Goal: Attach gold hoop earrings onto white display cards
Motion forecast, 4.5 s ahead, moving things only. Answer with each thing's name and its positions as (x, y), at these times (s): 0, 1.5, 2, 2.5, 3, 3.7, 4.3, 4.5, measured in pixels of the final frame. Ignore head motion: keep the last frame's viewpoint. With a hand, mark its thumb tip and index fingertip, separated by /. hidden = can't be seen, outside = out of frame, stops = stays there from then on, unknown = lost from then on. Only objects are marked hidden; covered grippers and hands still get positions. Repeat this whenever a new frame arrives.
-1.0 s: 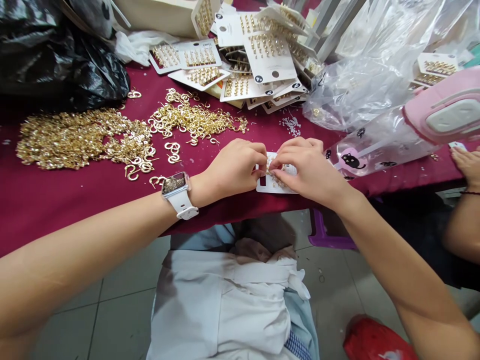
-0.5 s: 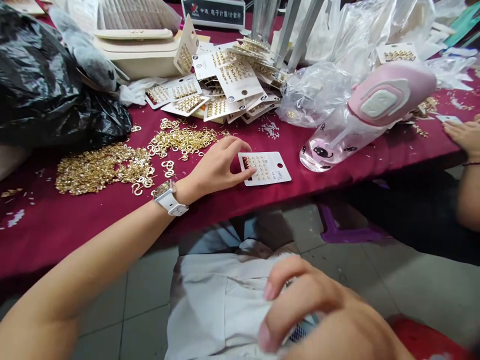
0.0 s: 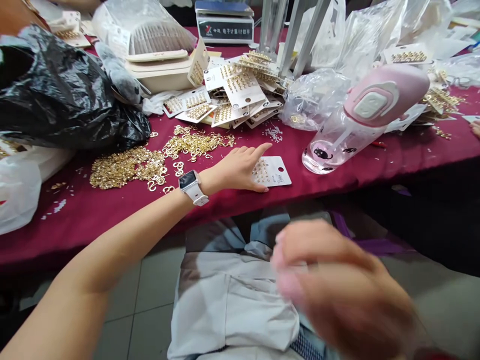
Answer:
white earring display card: (269, 172) (257, 173) (258, 172) (267, 173) (193, 107) (145, 105) (141, 92) (147, 96)
left hand: (265, 190)/(270, 145) (247, 174)/(244, 179) (247, 174)/(242, 179) (267, 190)/(269, 152) (202, 119)/(207, 91) (146, 129)/(172, 97) (156, 125)/(164, 75) (162, 129)/(171, 75)

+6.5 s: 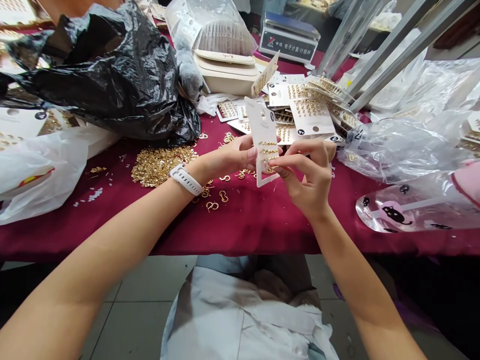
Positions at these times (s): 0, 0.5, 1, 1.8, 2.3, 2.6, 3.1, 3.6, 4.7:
white earring display card: (263, 141) (255, 128) (259, 129) (240, 112) (246, 116) (245, 115) (259, 131) (258, 132) (299, 117)
small gold hoop earring: (268, 164) (271, 151) (270, 159) hidden hidden hidden hidden hidden hidden
small gold hoop earring: hidden hidden hidden hidden (220, 197) (246, 177) (282, 166) (274, 162) hidden
left hand: (256, 150)/(279, 144) (260, 143)/(269, 125) (267, 161)/(273, 121) (251, 120)/(254, 97) (257, 134)/(250, 95) (258, 140)/(248, 78) (272, 159)/(272, 103) (275, 162)/(271, 107) (278, 158)/(272, 124)
right hand: (273, 162)/(266, 165) (274, 160)/(272, 143) (270, 157)/(272, 159) (225, 201)/(225, 197) (224, 199)/(227, 204) (252, 179)/(249, 181) (285, 154)/(280, 164) (281, 157)/(272, 163) (280, 156)/(273, 141)

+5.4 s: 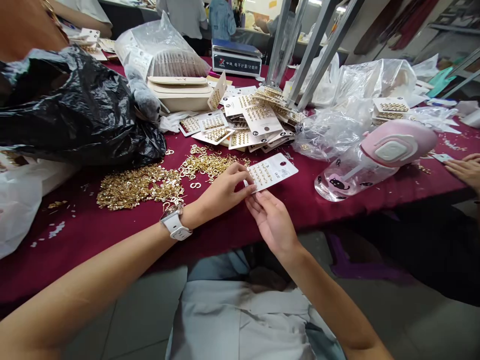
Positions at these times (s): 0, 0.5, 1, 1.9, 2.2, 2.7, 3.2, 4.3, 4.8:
white earring display card: (270, 172) (268, 180) (265, 183) (262, 182) (262, 183) (264, 184) stops
right hand: (254, 193)/(252, 187) (267, 212)/(256, 198) unknown

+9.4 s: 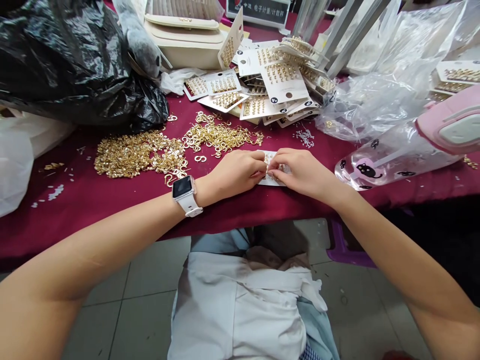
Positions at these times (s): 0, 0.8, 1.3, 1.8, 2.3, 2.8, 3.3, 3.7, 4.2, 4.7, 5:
white earring display card: (275, 168) (275, 168) (275, 168) (284, 168) (284, 169) (285, 168) (286, 167) (285, 167) (285, 169) (279, 167) (278, 167)

